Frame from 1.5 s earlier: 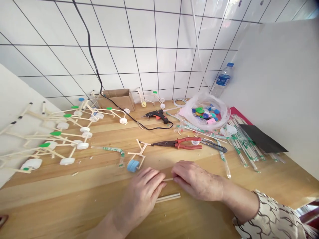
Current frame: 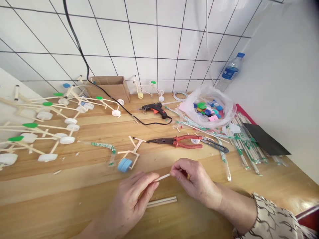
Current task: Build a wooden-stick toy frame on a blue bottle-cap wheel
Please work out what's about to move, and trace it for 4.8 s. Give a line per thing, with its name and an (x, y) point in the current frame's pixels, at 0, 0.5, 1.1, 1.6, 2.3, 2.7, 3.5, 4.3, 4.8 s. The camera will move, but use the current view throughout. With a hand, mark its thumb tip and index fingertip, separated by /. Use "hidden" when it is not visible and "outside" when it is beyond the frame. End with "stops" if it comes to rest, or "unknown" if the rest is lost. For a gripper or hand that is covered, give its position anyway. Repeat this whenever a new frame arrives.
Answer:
pale wooden stick: (162, 177) (166, 178) (165, 178) (165, 178) (162, 174) (161, 174) (160, 173) (151, 190) (151, 189)
left hand: (153, 182)/(160, 179) (154, 182)/(160, 182) (156, 186)/(161, 183) (156, 183)/(161, 183) (153, 181)/(157, 180) (153, 181)/(156, 180) (156, 179)/(158, 187) (158, 182)/(161, 185) (158, 181)/(161, 186)
right hand: (172, 172)/(173, 177) (171, 179)/(174, 181) stops

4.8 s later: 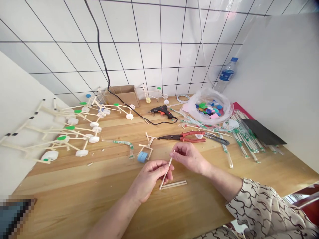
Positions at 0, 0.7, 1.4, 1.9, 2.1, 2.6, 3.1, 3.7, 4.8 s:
pale wooden stick: (166, 172) (169, 159) (160, 145) (146, 127) (146, 125) (145, 127) (144, 128) (143, 128) (142, 130)
left hand: (171, 165)/(174, 171) (167, 161)/(168, 167) (156, 161)/(155, 161) (145, 141)/(143, 143) (145, 137)/(143, 139) (143, 138)/(142, 140) (142, 140)/(140, 144) stops
right hand: (168, 154)/(174, 159) (172, 148)/(177, 154) (177, 143)/(178, 150) (168, 160)/(176, 168) (168, 160)/(175, 168) (168, 161)/(176, 169) stops

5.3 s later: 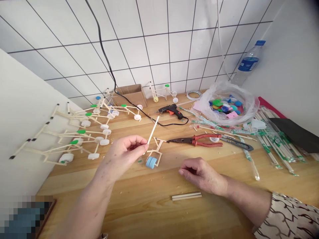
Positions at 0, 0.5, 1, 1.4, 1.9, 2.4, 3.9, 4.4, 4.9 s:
pale wooden stick: (151, 135) (152, 136) (153, 137) (153, 137) (153, 138) (153, 138) (153, 139) (153, 139) (164, 142)
left hand: (150, 146)/(148, 148) (150, 147)/(148, 149) (151, 147)/(148, 149) (151, 148)/(149, 150) (151, 148)/(149, 150) (151, 148)/(149, 150) (151, 148)/(149, 150) (150, 148)/(149, 150) (158, 156)/(155, 158)
right hand: (180, 172)/(187, 178) (180, 172)/(187, 179) (180, 172)/(187, 178) (180, 172)/(187, 179) (179, 172)/(187, 178) (179, 171)/(185, 178) (180, 172)/(188, 179) (180, 172)/(188, 178) (182, 168)/(185, 170)

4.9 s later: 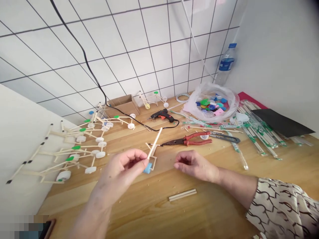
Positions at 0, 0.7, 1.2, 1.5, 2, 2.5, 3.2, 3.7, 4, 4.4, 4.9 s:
pale wooden stick: (154, 146) (179, 178) (175, 181) (167, 175) (170, 174) (166, 169) stops
pale wooden stick: (182, 194) (182, 194) (182, 194) (182, 194) (182, 195) (181, 175) (168, 173) stops
left hand: (148, 159)/(146, 162) (184, 177)/(182, 176) (180, 172)/(180, 177) (172, 166)/(172, 170) (175, 167)/(176, 170) (169, 164)/(168, 162) stops
right hand: (174, 167)/(178, 169) (183, 168)/(184, 162) (177, 172)/(180, 168) (187, 186)/(188, 185) (192, 191)/(193, 194) (189, 187)/(188, 185) (174, 183)/(177, 182) (173, 186)/(176, 183) stops

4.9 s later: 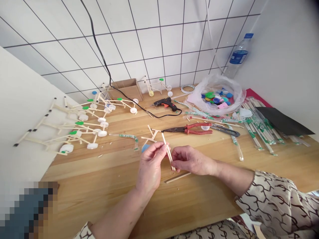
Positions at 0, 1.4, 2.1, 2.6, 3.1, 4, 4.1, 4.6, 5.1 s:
right hand: (170, 167)/(174, 165) (169, 166)/(174, 171) (171, 167)/(175, 172) (168, 168)/(174, 172) (169, 167)/(175, 173) (170, 166)/(176, 171) (170, 165)/(175, 170) (171, 165)/(176, 170) (170, 161)/(173, 162)

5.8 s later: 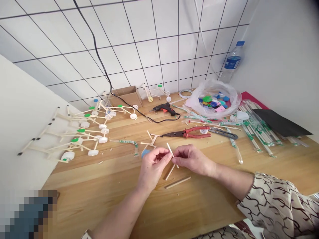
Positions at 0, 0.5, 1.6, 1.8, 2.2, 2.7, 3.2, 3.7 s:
pale wooden stick: (172, 155) (142, 140) (143, 135) stops
left hand: (172, 153)/(171, 155) (146, 140)/(144, 138) (148, 130)/(145, 132) stops

